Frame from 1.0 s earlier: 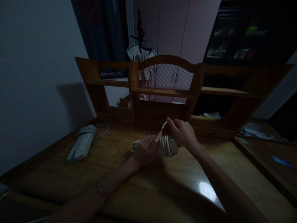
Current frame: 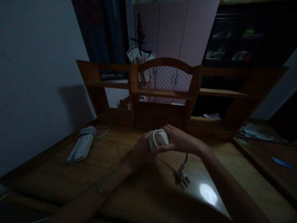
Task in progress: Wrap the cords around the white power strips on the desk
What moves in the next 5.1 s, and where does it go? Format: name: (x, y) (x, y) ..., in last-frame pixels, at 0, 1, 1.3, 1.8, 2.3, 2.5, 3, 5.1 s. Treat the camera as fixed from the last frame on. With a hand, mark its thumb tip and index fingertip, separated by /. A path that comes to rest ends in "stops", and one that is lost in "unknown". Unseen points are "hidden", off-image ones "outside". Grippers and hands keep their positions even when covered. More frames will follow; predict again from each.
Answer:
cream-white power strip with cord: (154, 142) (150, 135) (149, 135) (149, 134) (149, 135) (150, 136) (149, 135) (147, 143)
left hand: (160, 148)/(153, 132) (156, 141)/(145, 125) (155, 139)/(145, 125) (156, 138)/(147, 127) (155, 139)/(145, 124) (155, 139)/(145, 124) (154, 139)/(145, 130) (155, 148)/(152, 131)
right hand: (160, 151)/(161, 137) (152, 146)/(158, 133) (153, 138)/(159, 135) (153, 138)/(159, 142) stops

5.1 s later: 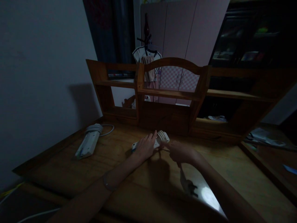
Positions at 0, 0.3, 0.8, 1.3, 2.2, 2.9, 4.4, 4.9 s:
cream-white power strip with cord: (152, 142) (153, 143) (154, 145) (161, 149) (163, 153) (162, 149) (166, 148) (207, 151)
left hand: (159, 148)/(157, 131) (161, 149)/(158, 132) (163, 150)/(162, 138) (164, 152)/(167, 144) (169, 158)/(172, 142) (170, 156)/(169, 138) (172, 136)/(170, 138) unknown

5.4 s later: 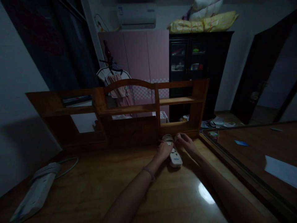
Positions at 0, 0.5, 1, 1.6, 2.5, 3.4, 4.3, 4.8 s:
white power strip with grey cord: (37, 193) (37, 193) (37, 193) (37, 193) (37, 193) (37, 193) (37, 193) (69, 170)
right hand: (179, 137)/(177, 135) (180, 139)/(178, 137) (182, 139)/(183, 135) (182, 139)/(182, 139) (178, 146)/(177, 143) (177, 146)/(179, 152) (192, 157)/(192, 145) unknown

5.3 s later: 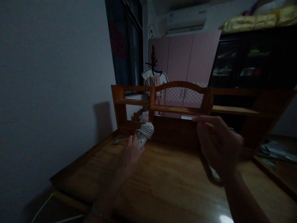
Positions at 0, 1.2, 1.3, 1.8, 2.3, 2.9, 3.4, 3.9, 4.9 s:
white power strip with grey cord: (141, 139) (173, 156) (168, 150) (163, 144) (161, 145) (174, 161) (159, 142) (152, 142) (164, 145)
left hand: (142, 146)/(136, 133) (174, 164)/(172, 149) (171, 159)/(169, 145) (167, 152)/(159, 140) (167, 152)/(159, 140) (171, 162)/(177, 151) (166, 148)/(158, 137) unknown
right hand: (207, 144)/(201, 134) (176, 140)/(178, 142) (179, 139)/(179, 138) (181, 140)/(184, 144) (182, 145)/(180, 149) (188, 133)/(186, 132) (186, 125)/(188, 131) (182, 135)/(187, 148) (194, 120)/(190, 123)

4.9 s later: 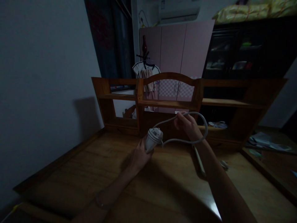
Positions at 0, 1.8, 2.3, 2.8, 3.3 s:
white power strip with grey cord: (151, 142) (153, 149) (156, 145) (156, 142) (154, 141)
left hand: (153, 149)/(148, 135) (156, 159)/(147, 137) (155, 153)/(148, 136) (154, 151)/(149, 133) (152, 151)/(148, 133)
right hand: (180, 113)/(178, 117) (162, 139)/(158, 139) (164, 125)/(163, 126) (165, 123)/(162, 122) (164, 127)/(162, 127)

